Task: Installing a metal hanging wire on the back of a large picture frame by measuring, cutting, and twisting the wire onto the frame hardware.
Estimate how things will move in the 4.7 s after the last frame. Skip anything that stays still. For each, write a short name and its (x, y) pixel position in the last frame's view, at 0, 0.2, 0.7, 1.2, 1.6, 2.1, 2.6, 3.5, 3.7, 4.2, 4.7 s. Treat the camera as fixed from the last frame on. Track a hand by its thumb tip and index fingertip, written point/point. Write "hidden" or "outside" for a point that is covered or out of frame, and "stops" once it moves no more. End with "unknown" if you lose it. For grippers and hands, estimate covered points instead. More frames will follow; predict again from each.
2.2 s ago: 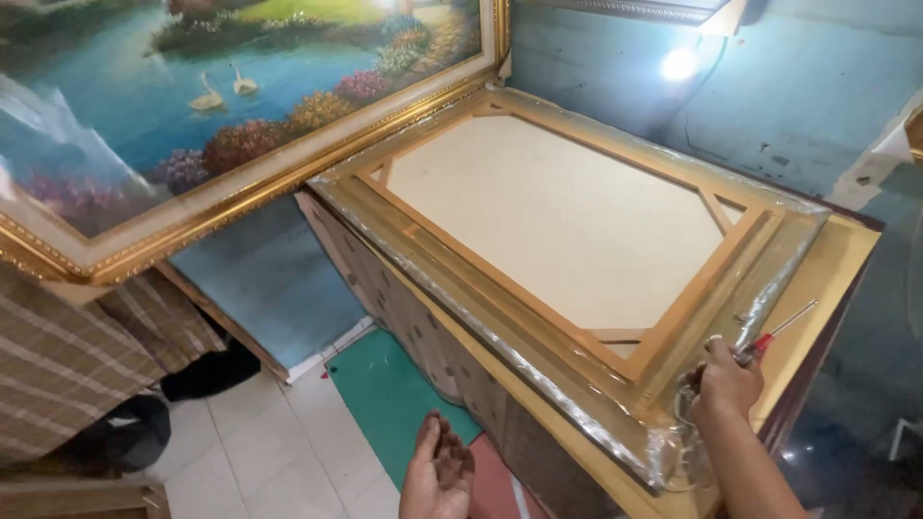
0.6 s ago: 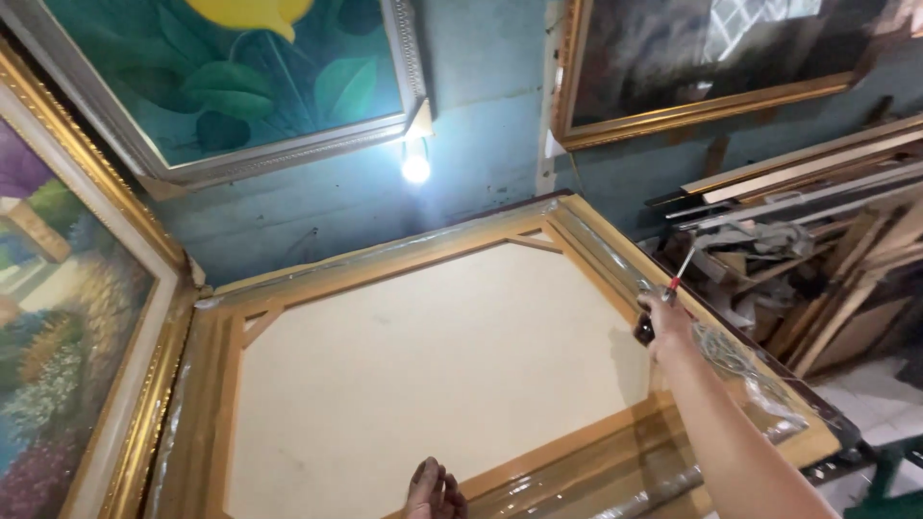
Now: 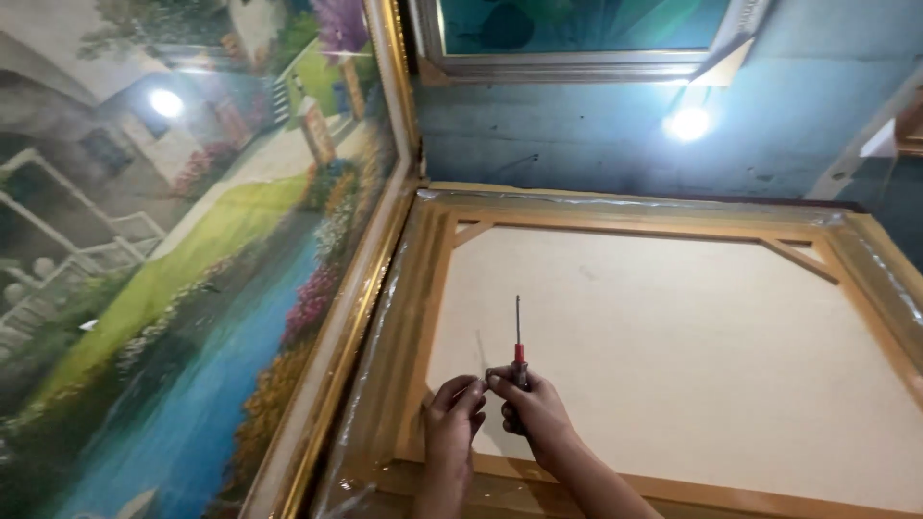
screwdriver with red collar: (519, 360) (493, 356) (500, 343) (491, 348) (448, 354) (406, 335) (390, 330) (386, 323) (381, 318) (369, 312) (378, 303)
small metal hanger with screw: (485, 383) (461, 371) (469, 351) (460, 361) (421, 367) (377, 343) (373, 339) (373, 340) stops
left hand: (481, 385)/(478, 378) (456, 373)/(454, 367) (466, 359)/(470, 358) (459, 366)/(459, 364) (416, 368)/(418, 366) (379, 343)/(376, 341) (378, 342)/(377, 339) stops
right hand: (490, 379)/(490, 377) (464, 374)/(469, 375) (471, 360)/(470, 357) (463, 367)/(466, 366) (440, 383)/(435, 368) (422, 340)/(415, 325) (401, 336)/(395, 324) (394, 323)/(389, 314) (391, 319)/(380, 318) (366, 320)/(366, 320) (377, 302)/(378, 293)

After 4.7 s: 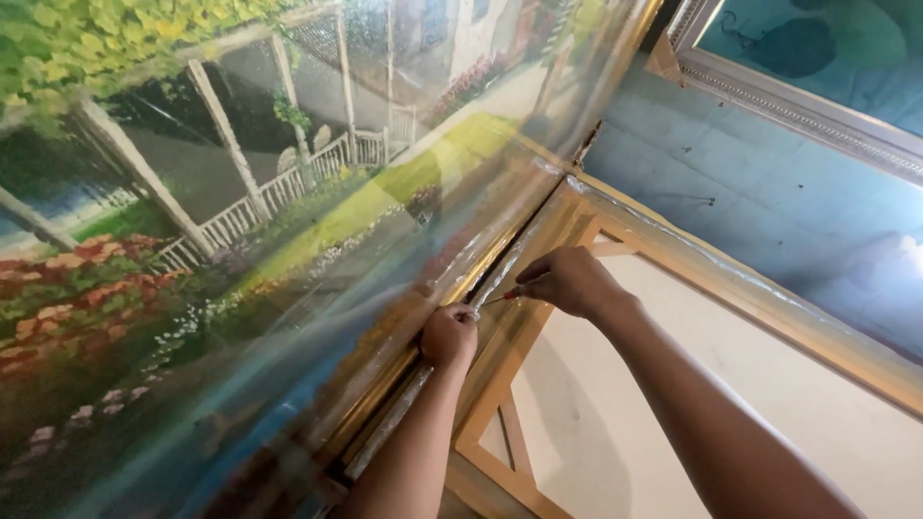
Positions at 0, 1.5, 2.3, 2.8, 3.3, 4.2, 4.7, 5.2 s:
screwdriver with red collar: (515, 293) (507, 302) (505, 301) (507, 301) (506, 300) (493, 291) (497, 296) (499, 300)
right hand: (517, 292)/(517, 281) (512, 306)/(500, 296) (491, 315)/(511, 280) (494, 292)/(539, 310) (500, 275)/(528, 299) (489, 271)/(493, 278) (498, 279)/(497, 285) (492, 292)/(494, 308)

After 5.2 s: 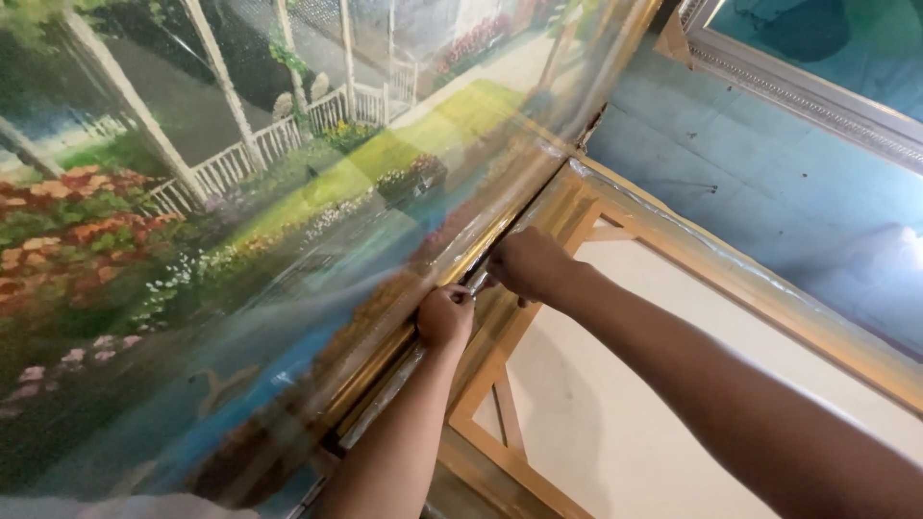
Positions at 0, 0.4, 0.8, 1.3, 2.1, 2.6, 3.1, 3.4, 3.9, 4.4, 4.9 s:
left hand: (468, 300)/(471, 295) (476, 324)/(471, 301) (478, 346)/(479, 317) stops
right hand: (488, 272)/(489, 288) (518, 275)/(494, 267) (504, 261)/(531, 268) (496, 259)/(520, 271) (502, 258)/(493, 257) (506, 266)/(491, 274) (526, 261)/(501, 278) (487, 246)/(504, 252) (508, 268)/(488, 278) (522, 270)/(480, 245) (518, 259)/(506, 258)

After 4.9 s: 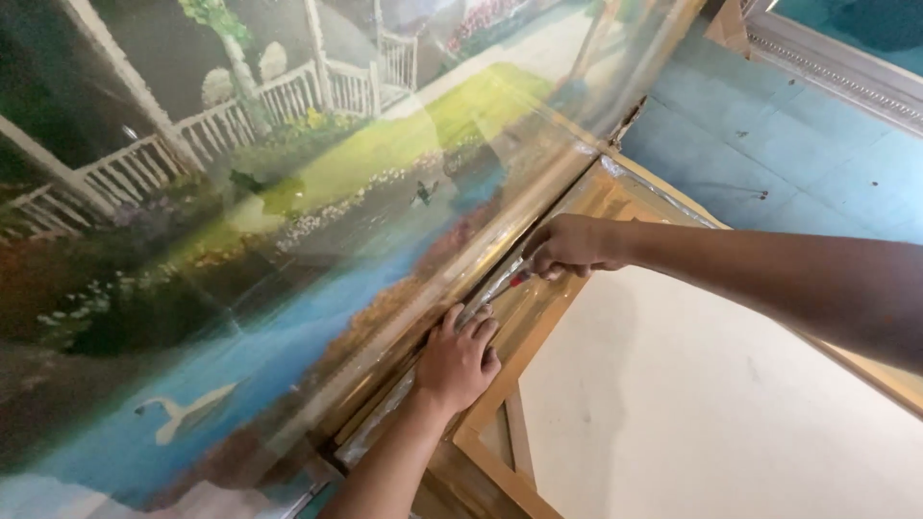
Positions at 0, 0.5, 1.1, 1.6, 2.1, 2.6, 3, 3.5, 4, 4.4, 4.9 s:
right hand: (536, 267)/(523, 264) (539, 278)/(504, 288) (525, 273)/(502, 281) (549, 270)/(515, 280) (521, 271)/(523, 252) (518, 271)/(499, 274) (539, 285)/(500, 254) (526, 269)/(521, 261) (526, 284)/(506, 284) (531, 281)/(526, 256) (521, 264)/(514, 263)

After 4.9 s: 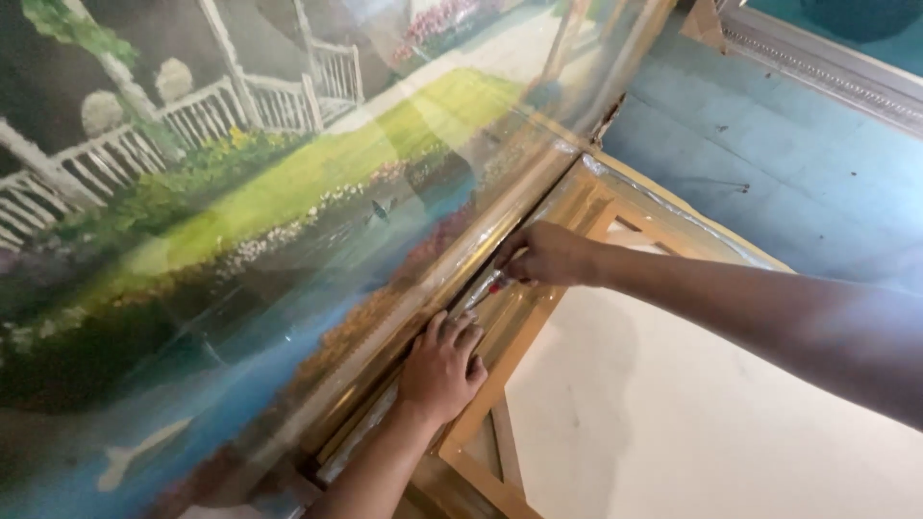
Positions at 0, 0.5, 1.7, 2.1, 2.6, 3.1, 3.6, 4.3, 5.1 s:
left hand: (476, 362)/(478, 332) (475, 363)/(477, 335) (477, 361)/(475, 334) (477, 361)/(476, 331) (477, 355)/(463, 314) (475, 363)/(464, 319) (475, 362)/(470, 317) (468, 345)/(451, 306) (480, 319)/(452, 303)
right hand: (502, 272)/(496, 270) (513, 293)/(491, 300) (498, 285)/(511, 283) (518, 280)/(494, 282) (520, 270)/(487, 291) (507, 272)/(506, 266) (501, 283)/(484, 288) (519, 272)/(498, 287) (515, 279)/(539, 278)

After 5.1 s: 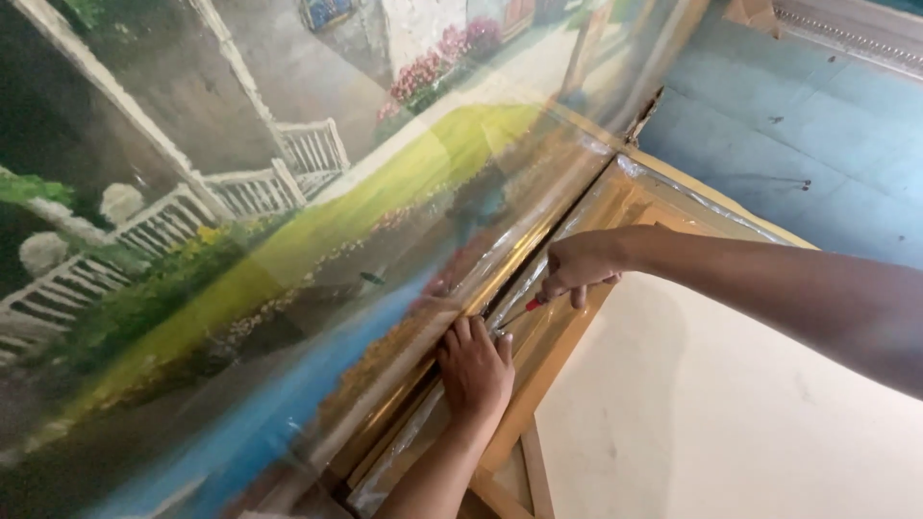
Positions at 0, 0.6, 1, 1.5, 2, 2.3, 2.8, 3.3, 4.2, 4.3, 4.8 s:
screwdriver with red collar: (535, 303) (528, 303) (522, 310) (539, 309) (686, 453) outside outside outside outside outside outside
left hand: (509, 340)/(479, 324) (510, 341)/(478, 321) (510, 342)/(478, 321) (508, 345)/(477, 313) (569, 411)/(570, 403) outside outside outside outside outside unknown
right hand: (544, 302)/(570, 301) (542, 295)/(533, 300) (550, 303)/(529, 312) (546, 298)/(549, 292) (696, 504)/(665, 457) outside outside outside outside outside outside

